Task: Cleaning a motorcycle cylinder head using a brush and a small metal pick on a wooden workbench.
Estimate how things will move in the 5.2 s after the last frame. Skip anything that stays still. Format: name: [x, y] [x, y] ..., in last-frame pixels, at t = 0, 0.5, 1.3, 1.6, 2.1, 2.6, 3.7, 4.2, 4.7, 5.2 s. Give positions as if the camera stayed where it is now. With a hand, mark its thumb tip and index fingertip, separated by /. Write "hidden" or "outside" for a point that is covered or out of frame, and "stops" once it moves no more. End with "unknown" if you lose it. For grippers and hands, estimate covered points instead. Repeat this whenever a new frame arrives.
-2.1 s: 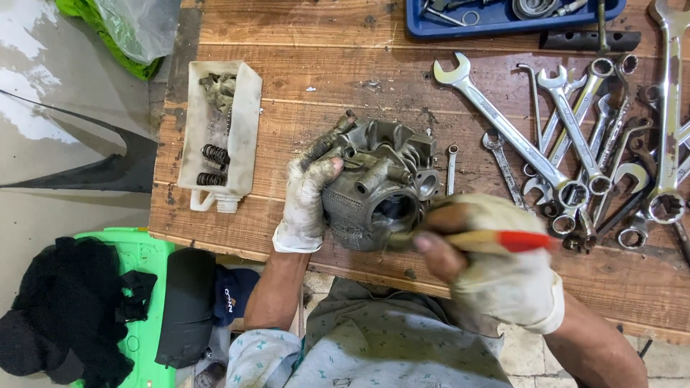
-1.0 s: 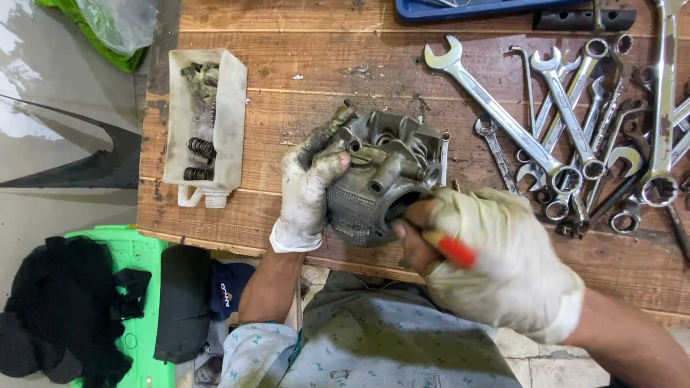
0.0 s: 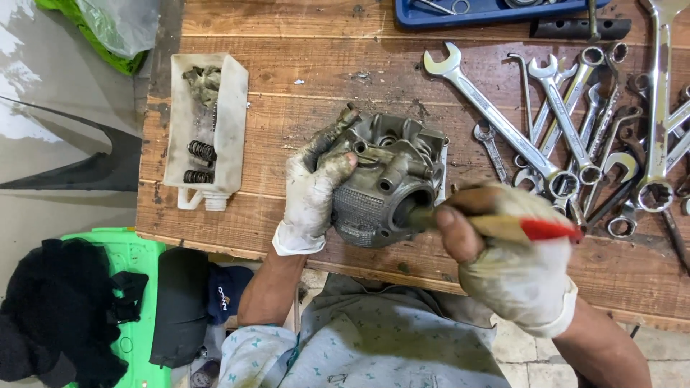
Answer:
wooden brush with red tip: [491, 225] [460, 278] [486, 209] [531, 207] [498, 202] [499, 187] [531, 208] [546, 184] [518, 203] [479, 242]
left hand: [355, 156]/[353, 116] [355, 154]/[355, 114] [375, 162]/[368, 120] [363, 157]/[360, 115] [360, 158]/[358, 115] [355, 157]/[355, 113] [346, 156]/[350, 111] [338, 153]/[346, 110] stops
right hand: [443, 206]/[444, 217] [432, 261]/[443, 247] [462, 201]/[477, 208] [492, 187]/[492, 201] [466, 170]/[473, 173] [471, 153]/[488, 160] [481, 178]/[484, 187] [492, 167]/[484, 176] [471, 199]/[475, 207] [431, 232]/[427, 237]

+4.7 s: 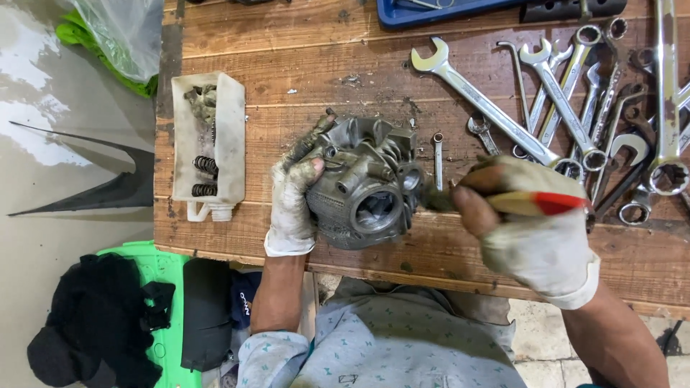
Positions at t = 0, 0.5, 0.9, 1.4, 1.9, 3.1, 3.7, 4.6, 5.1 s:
grey metal cylinder head: [363, 181] [362, 186] [370, 187] [378, 195] [385, 203] [376, 162] [376, 162] [357, 160] [359, 152]
wooden brush with red tip: [501, 202] [462, 243] [465, 269] [572, 301] [553, 290] [432, 172] [422, 170] [422, 107] [565, 103]
left hand: [322, 162]/[331, 119] [325, 166]/[329, 124] [329, 172]/[333, 127] [340, 193]/[332, 145] [353, 210]/[337, 157] [346, 219]/[288, 199] [285, 183]/[244, 176] [348, 192]/[320, 163] [372, 219]/[328, 120]
right hand: [453, 200]/[459, 208] [413, 236]/[412, 241] [426, 247]/[436, 240] [533, 265]/[534, 262] [563, 284]/[539, 245] [396, 172]/[405, 157] [394, 179]/[411, 176] [399, 117]/[402, 77] [562, 104]/[580, 63]

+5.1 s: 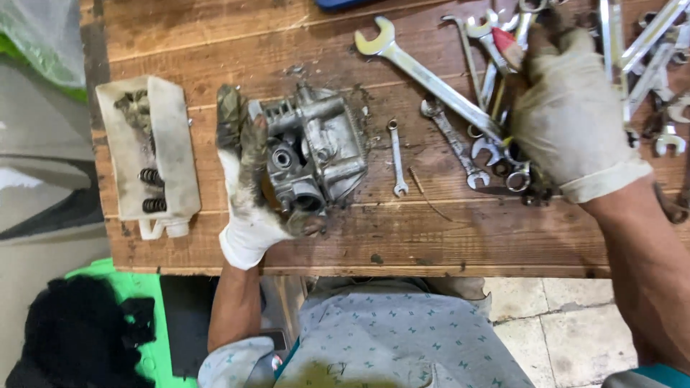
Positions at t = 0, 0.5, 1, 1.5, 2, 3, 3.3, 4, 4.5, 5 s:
grey metal cylinder head: [310, 149] [313, 151] [316, 153] [315, 153] [311, 154] [311, 154] [311, 154] [311, 154] [319, 153] [324, 154]
wooden brush with red tip: [515, 75] [543, 91] stops
thin metal pick: [424, 195] [424, 195] [424, 195] [419, 183] [422, 194] [433, 227] [430, 241] [437, 199] [414, 194] [407, 192]
left hand: [326, 224]/[260, 123] [318, 204]/[265, 116] [318, 191]/[274, 110] [331, 216]/[255, 119] [394, 284]/[382, 250] [390, 253]/[390, 244] [383, 252]/[380, 252] [279, 271]/[248, 223] [320, 156]/[302, 141] [323, 189]/[308, 141]
right hand: [513, 77]/[527, 31] [429, 181]/[432, 184] [438, 211]/[425, 188] [440, 205]/[438, 186] [450, 231]/[449, 225] [409, 258]/[410, 238] [399, 255]/[408, 252] [405, 206]/[417, 198] [392, 183]/[399, 182] [395, 173]/[392, 169]

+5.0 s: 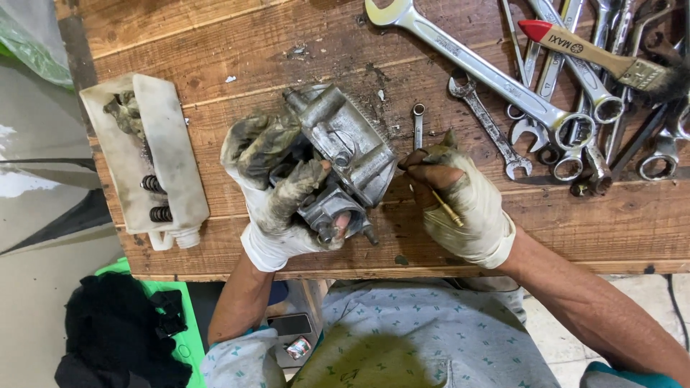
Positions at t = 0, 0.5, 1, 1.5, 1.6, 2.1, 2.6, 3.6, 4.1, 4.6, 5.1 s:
grey metal cylinder head: [336, 160] [337, 138] [333, 125] [332, 122] [333, 123] [333, 123] [331, 126] [335, 131] [332, 134] stops
thin metal pick: [438, 199] [451, 165] [437, 145] [435, 162] [435, 165] [428, 166] [425, 172] hidden hidden [412, 177] hidden
left hand: [339, 203]/[317, 149] [348, 174]/[319, 112] [335, 145]/[314, 86] [332, 140]/[310, 82] [333, 140]/[310, 80] [333, 142]/[311, 80] [333, 148]/[308, 90] [336, 154]/[314, 98] [335, 161]/[309, 103] stops
right hand: [421, 175]/[417, 171] [433, 136]/[420, 139] [420, 130]/[413, 126] [418, 148]/[403, 119] [419, 149]/[403, 123] [425, 150]/[405, 130] [423, 149]/[402, 134] [409, 147]/[404, 156] [416, 127]/[407, 128] [436, 147]/[400, 139] [440, 151]/[398, 150]

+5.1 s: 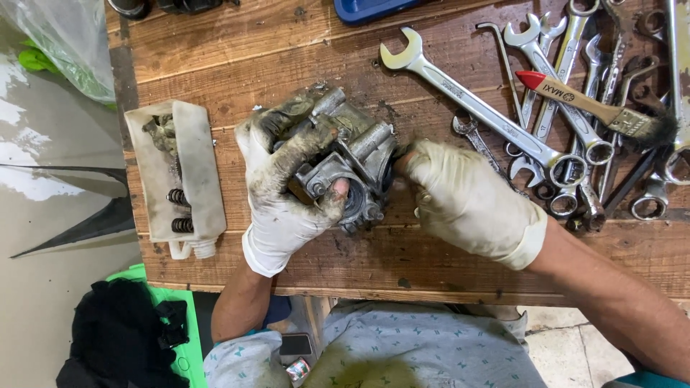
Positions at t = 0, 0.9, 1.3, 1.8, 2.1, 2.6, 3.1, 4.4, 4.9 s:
thin metal pick: hidden hidden [454, 179] [443, 187] [445, 187] [438, 204] hidden [446, 188] [437, 203]
right hand: [443, 180]/[404, 177] [433, 192]/[389, 180] [423, 170]/[418, 159] [420, 165]/[415, 159] [420, 163]/[419, 159] [433, 184]/[412, 173] [431, 180]/[408, 178] [417, 166]/[412, 160] [440, 183]/[409, 173]

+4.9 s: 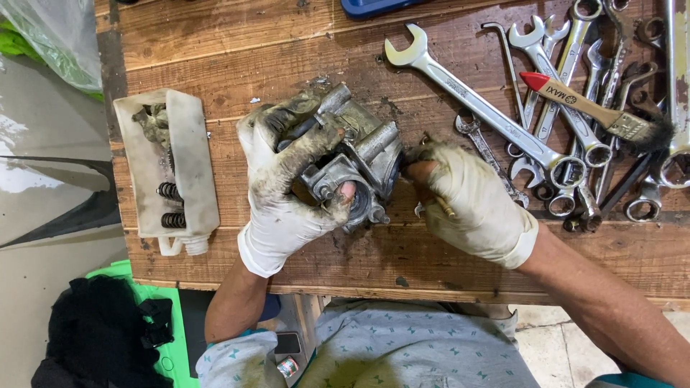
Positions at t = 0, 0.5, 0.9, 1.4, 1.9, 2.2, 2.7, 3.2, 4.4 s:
thin metal pick: [440, 202] [448, 192] [441, 191] [441, 182] [435, 180] [437, 183] [438, 183] [417, 204] [411, 201]
left hand: [354, 187]/[335, 133] [354, 180]/[338, 123] [353, 164]/[341, 102] [357, 137]/[340, 84] [357, 136]/[340, 88] [358, 139]/[343, 88] [357, 141]/[344, 90] [358, 144]/[343, 90] [358, 140]/[348, 84]
right hand: [443, 182]/[413, 171] [434, 164]/[417, 152] [433, 168]/[415, 147] [418, 139]/[426, 160] [415, 141]/[425, 160] [416, 136]/[431, 163] [418, 143]/[423, 156] [415, 162]/[412, 136] [411, 151]/[395, 135]

